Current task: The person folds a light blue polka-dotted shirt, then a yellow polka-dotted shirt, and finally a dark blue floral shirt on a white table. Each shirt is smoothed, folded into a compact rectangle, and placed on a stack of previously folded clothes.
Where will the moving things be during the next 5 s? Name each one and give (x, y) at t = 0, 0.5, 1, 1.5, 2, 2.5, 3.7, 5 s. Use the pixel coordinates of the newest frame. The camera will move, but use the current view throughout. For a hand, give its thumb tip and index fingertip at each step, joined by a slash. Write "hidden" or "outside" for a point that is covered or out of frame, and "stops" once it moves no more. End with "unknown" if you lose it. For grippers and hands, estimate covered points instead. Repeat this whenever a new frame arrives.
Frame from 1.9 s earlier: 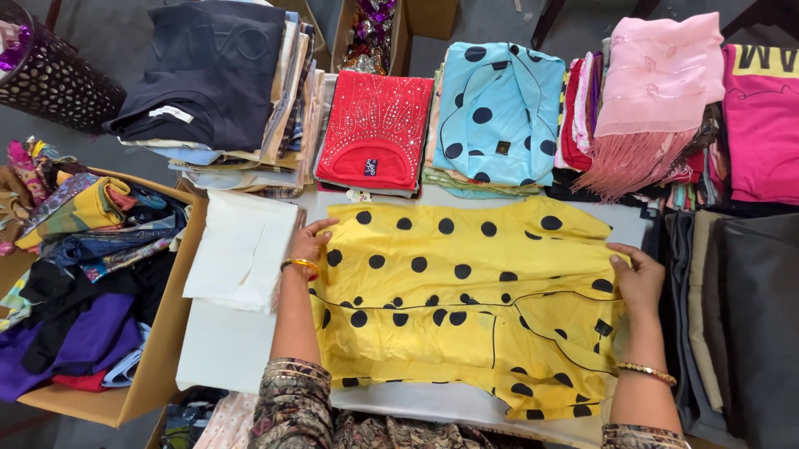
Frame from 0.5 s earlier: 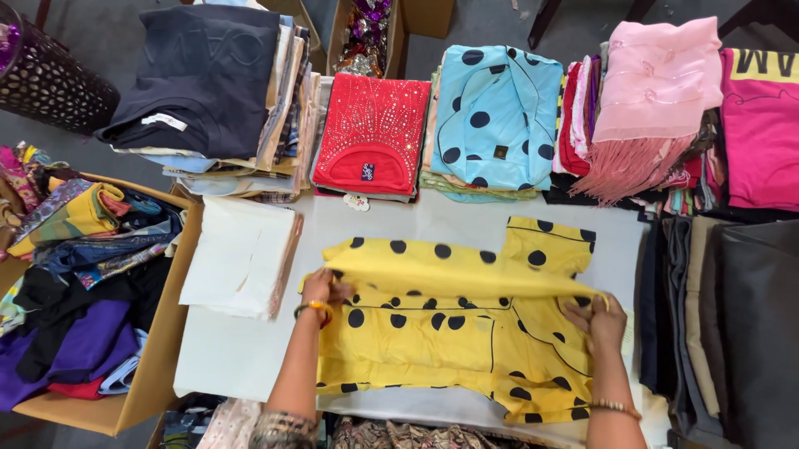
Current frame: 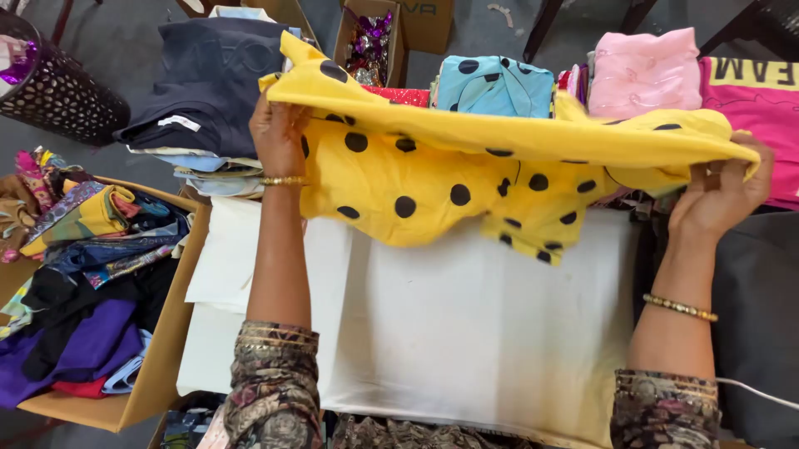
yellow polka-dotted shirt: (481, 156) (491, 274) (488, 269) (482, 268) (467, 291) (462, 310) (463, 303) (459, 279)
left hand: (280, 100)/(292, 90) (338, 255)/(344, 261) (373, 211)/(384, 207) (319, 253)/(318, 249) (305, 315)/(313, 305) (301, 353)/(311, 344) (358, 241)/(359, 233) (375, 255)/(363, 232)
right hand: (733, 152)/(730, 149) (631, 300)/(623, 297) (587, 258)/(592, 254) (609, 312)/(620, 306) (610, 373)/(600, 357) (592, 408)/(579, 395) (535, 259)/(539, 248) (560, 270)/(579, 253)

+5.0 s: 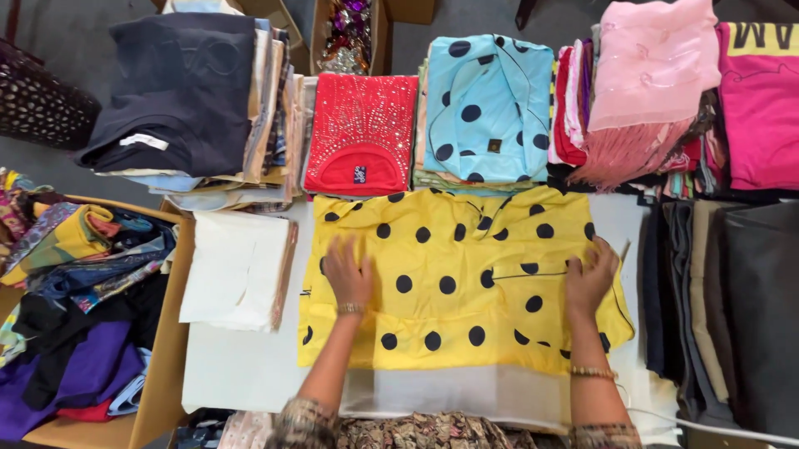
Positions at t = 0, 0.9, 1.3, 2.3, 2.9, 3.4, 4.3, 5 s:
left hand: (370, 259)/(354, 237) (341, 335)/(338, 311) (325, 320)/(317, 297) (330, 342)/(299, 358) (311, 349)/(292, 344) (338, 353)/(305, 344) (332, 300)/(317, 281) (354, 223)/(350, 210)
right hand: (569, 258)/(589, 238) (579, 309)/(591, 310) (580, 323)/(591, 308) (568, 384)/(565, 363) (585, 380)/(579, 371) (562, 387)/(559, 365) (556, 316)/(563, 292) (552, 214)/(552, 208)

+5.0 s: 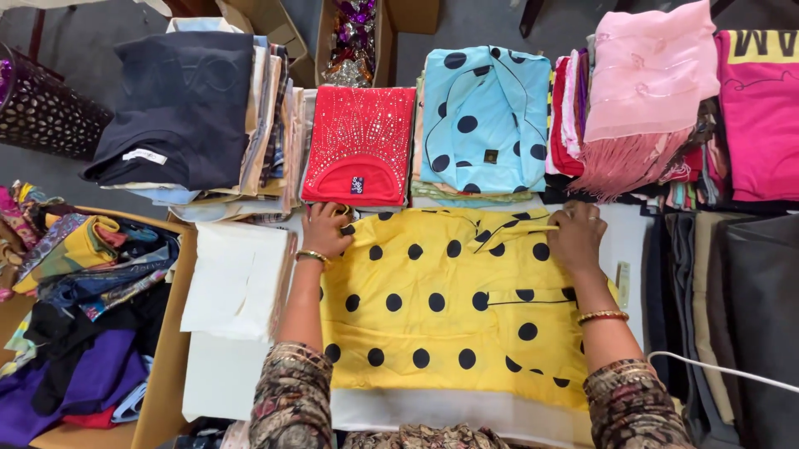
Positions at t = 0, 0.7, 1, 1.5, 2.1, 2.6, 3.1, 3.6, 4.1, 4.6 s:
yellow polka-dotted shirt: (452, 299) (457, 327) (458, 331) (454, 328) (459, 331) (454, 331) (460, 319) (454, 301) (455, 299) (459, 309)
left hand: (350, 238)/(346, 225) (313, 298)/(316, 290) (312, 299)/(314, 290) (312, 323)/(316, 316) (318, 309)/(306, 292) (344, 274)/(350, 257) (332, 264)/(325, 256) (404, 273)/(400, 253) (470, 324)/(489, 301) (518, 280)/(514, 277)
right hand: (551, 230)/(551, 224) (595, 332)/(588, 322) (574, 344)/(566, 321) (569, 351)/(577, 322) (606, 347)/(605, 330) (570, 288)/(558, 267) (584, 268)/(592, 260) (506, 291)/(513, 266) (558, 351)/(558, 317) (568, 284)/(579, 266)

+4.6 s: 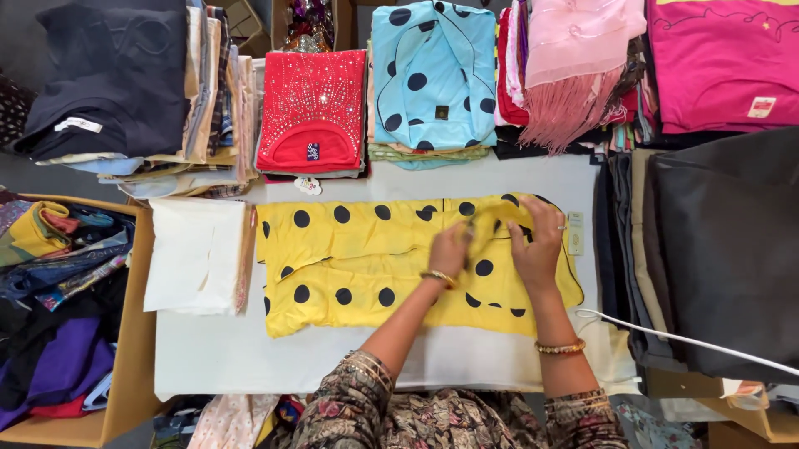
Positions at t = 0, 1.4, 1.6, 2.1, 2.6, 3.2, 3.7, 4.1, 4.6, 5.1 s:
left hand: (473, 233)/(471, 231) (464, 245)/(471, 230) (481, 258)/(496, 247) (493, 300)/(496, 298) (460, 294)/(461, 296) (448, 249)/(443, 221) (342, 290)/(338, 268) (289, 286)/(288, 267) (282, 245)/(286, 229) (302, 303)/(263, 303)
right hand: (512, 226)/(519, 206) (519, 296)/(521, 273) (513, 339)/(504, 327) (492, 359)/(482, 351) (522, 308)/(517, 295) (522, 234)/(531, 207) (523, 239)/(543, 213) (542, 233)/(542, 216) (537, 225)/(538, 203) (541, 285)/(574, 264)

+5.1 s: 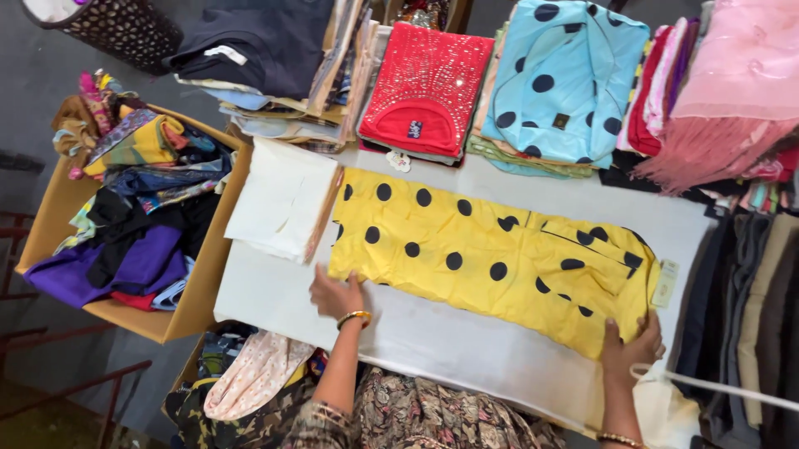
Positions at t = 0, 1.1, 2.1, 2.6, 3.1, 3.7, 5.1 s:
yellow polka-dotted shirt: (489, 256) (468, 275) (477, 276) (470, 275) (466, 271) (476, 274) (478, 280)
left hand: (354, 273)/(319, 263) (332, 286)/(310, 279) (555, 364)/(577, 344) (561, 286)/(575, 280) (542, 253)/(536, 219) (513, 239)/(503, 230) (513, 280)/(532, 283)
right hand: (605, 321)/(650, 309) (596, 365)/(630, 343) (613, 248)/(616, 230) (611, 350)/(622, 326) (592, 346)/(610, 329) (603, 338)/(617, 330) (606, 340)/(616, 331)

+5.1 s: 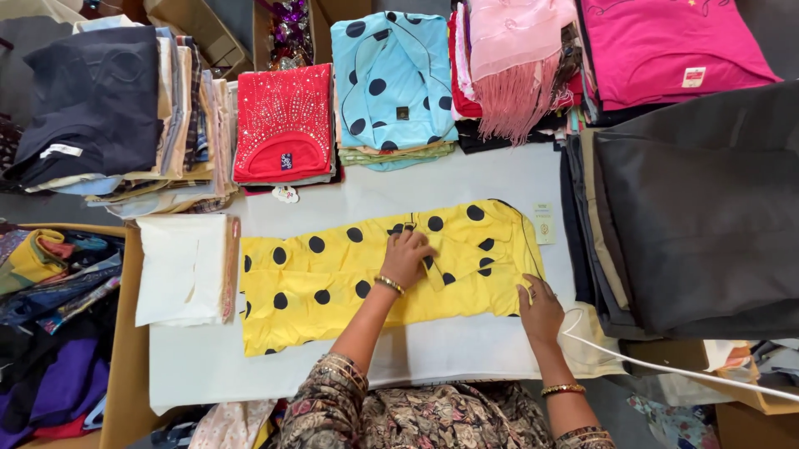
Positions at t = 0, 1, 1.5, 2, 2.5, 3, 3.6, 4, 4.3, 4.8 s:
yellow polka-dotted shirt: (390, 272) (387, 269) (386, 271) (393, 270) (396, 264) (400, 267) (404, 266) (408, 274) stops
left hand: (418, 261)/(433, 258) (445, 284)/(447, 249) (375, 314)/(366, 285) (362, 305)/(350, 276) (266, 296)/(242, 288) (302, 306)/(305, 288) (258, 284)/(249, 287) (264, 305)/(245, 307) (267, 305)/(247, 309) (259, 303)/(253, 295)
right hand: (518, 287)/(524, 276) (475, 279)/(483, 250) (474, 281)/(483, 252) (411, 296)/(407, 268) (391, 285)/(387, 262) (307, 306)/(300, 269) (309, 308)/(298, 277) (317, 316)/(304, 282) (316, 325)/(308, 291) (304, 341)/(288, 306)

